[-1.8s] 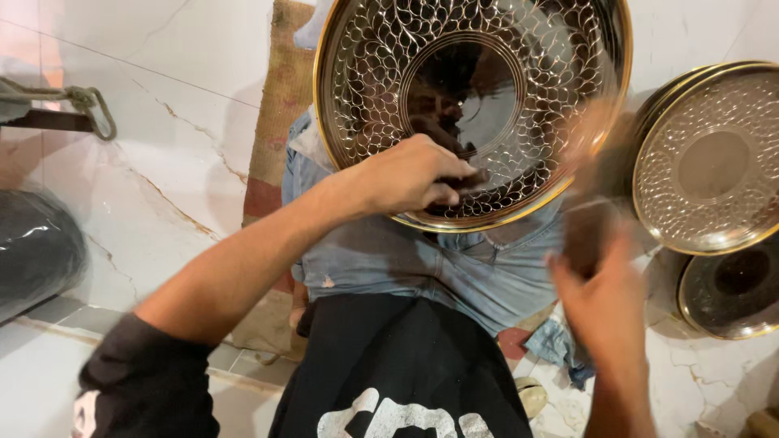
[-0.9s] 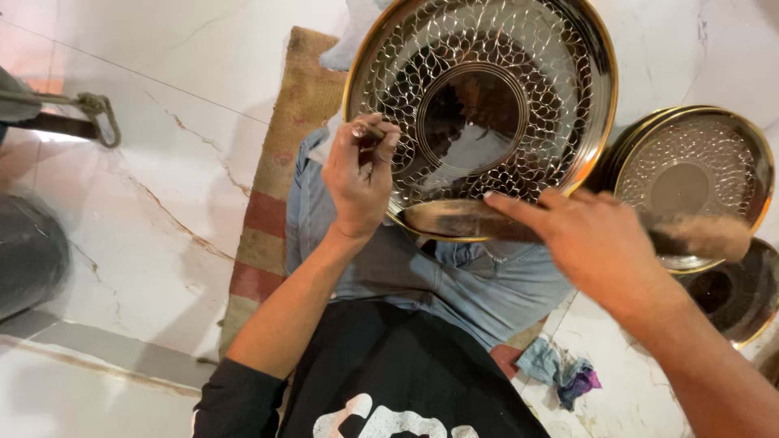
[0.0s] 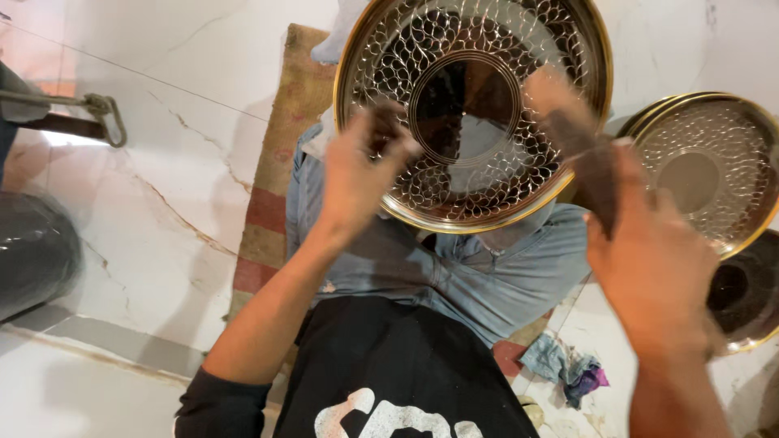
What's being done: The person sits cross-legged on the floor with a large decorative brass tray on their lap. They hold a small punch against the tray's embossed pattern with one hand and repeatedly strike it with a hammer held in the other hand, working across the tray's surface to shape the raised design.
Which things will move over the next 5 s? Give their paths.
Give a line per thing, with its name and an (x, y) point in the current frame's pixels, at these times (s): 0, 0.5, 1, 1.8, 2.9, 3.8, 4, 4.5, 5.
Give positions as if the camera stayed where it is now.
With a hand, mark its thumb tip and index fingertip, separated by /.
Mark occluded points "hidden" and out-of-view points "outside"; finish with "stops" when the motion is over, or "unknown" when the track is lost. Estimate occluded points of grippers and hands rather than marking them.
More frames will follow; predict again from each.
small metal punch: (383, 128) (429, 164) (387, 180) (416, 174) (412, 147) (384, 185) (381, 182) (396, 181) (471, 194)
flat wooden mallet: (605, 195) (597, 123) (545, 149) (533, 139) (570, 190) (543, 139) (560, 142) (553, 146) (595, 227)
left hand: (412, 148)/(400, 117) (433, 183)/(432, 144) (407, 187)/(390, 170) (428, 190)/(420, 161) (427, 169)/(417, 128) (402, 189)/(385, 172) (405, 186)/(384, 171) (416, 183)/(402, 163) (460, 215)/(482, 191)
right hand: (587, 215)/(606, 141) (558, 179)/(595, 98) (544, 159)/(472, 105) (550, 177)/(500, 96) (531, 224)/(600, 170) (521, 149)/(446, 72) (546, 150)/(484, 75) (533, 157)/(472, 93) (563, 273)/(581, 209)

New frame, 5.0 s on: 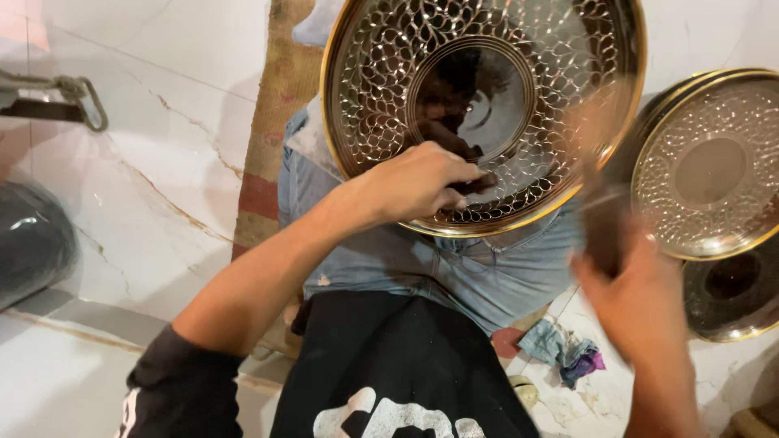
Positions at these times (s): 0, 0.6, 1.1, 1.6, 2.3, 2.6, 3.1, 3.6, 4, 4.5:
small metal punch: (475, 184) (428, 156) (380, 186) (382, 193) (461, 168) (487, 206) (437, 154) (400, 168) (375, 194) (372, 203)
flat wooden mallet: (605, 219) (611, 113) (566, 153) (566, 134) (592, 207) (615, 286) (587, 231) (571, 163) (562, 159) (539, 138)
left hand: (463, 206)/(487, 181) (433, 179)/(430, 138) (407, 184)/(389, 177) (407, 183)/(386, 176) (456, 188)/(464, 169) (470, 222)/(496, 204) (442, 181)/(446, 140) (412, 175)/(404, 158) (402, 191)/(386, 187) (397, 188)/(382, 189)
right hand: (568, 265)/(591, 200) (559, 169)/(604, 73) (554, 164)/(455, 103) (509, 153)/(430, 72) (598, 228)/(598, 143) (558, 287)/(628, 264) (584, 267)/(602, 193) (596, 195)/(519, 107) (539, 174)/(437, 117) (488, 148)/(387, 102)

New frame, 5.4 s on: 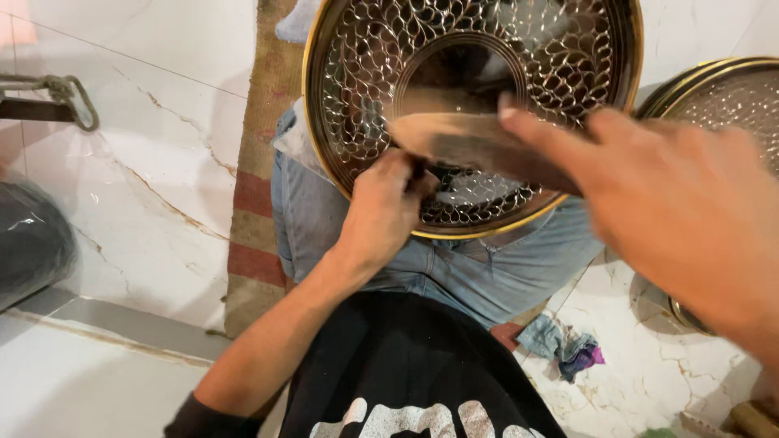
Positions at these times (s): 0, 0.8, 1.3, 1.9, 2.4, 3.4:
small metal punch: (415, 170) (477, 185) (387, 112) (424, 150) (422, 151) (493, 224)
flat wooden mallet: (572, 164) (532, 267) (577, 166) (594, 202) (594, 143) (563, 296)
left hand: (430, 179)/(426, 159) (466, 190)/(499, 182) (412, 125)/(398, 96) (448, 161)/(431, 129) (443, 166)/(429, 136) (472, 228)/(510, 229)
right hand: (606, 177)/(525, 109) (505, 302)/(562, 263) (520, 193)/(598, 157) (547, 236)/(634, 187) (576, 152)/(514, 52) (517, 287)/(561, 282)

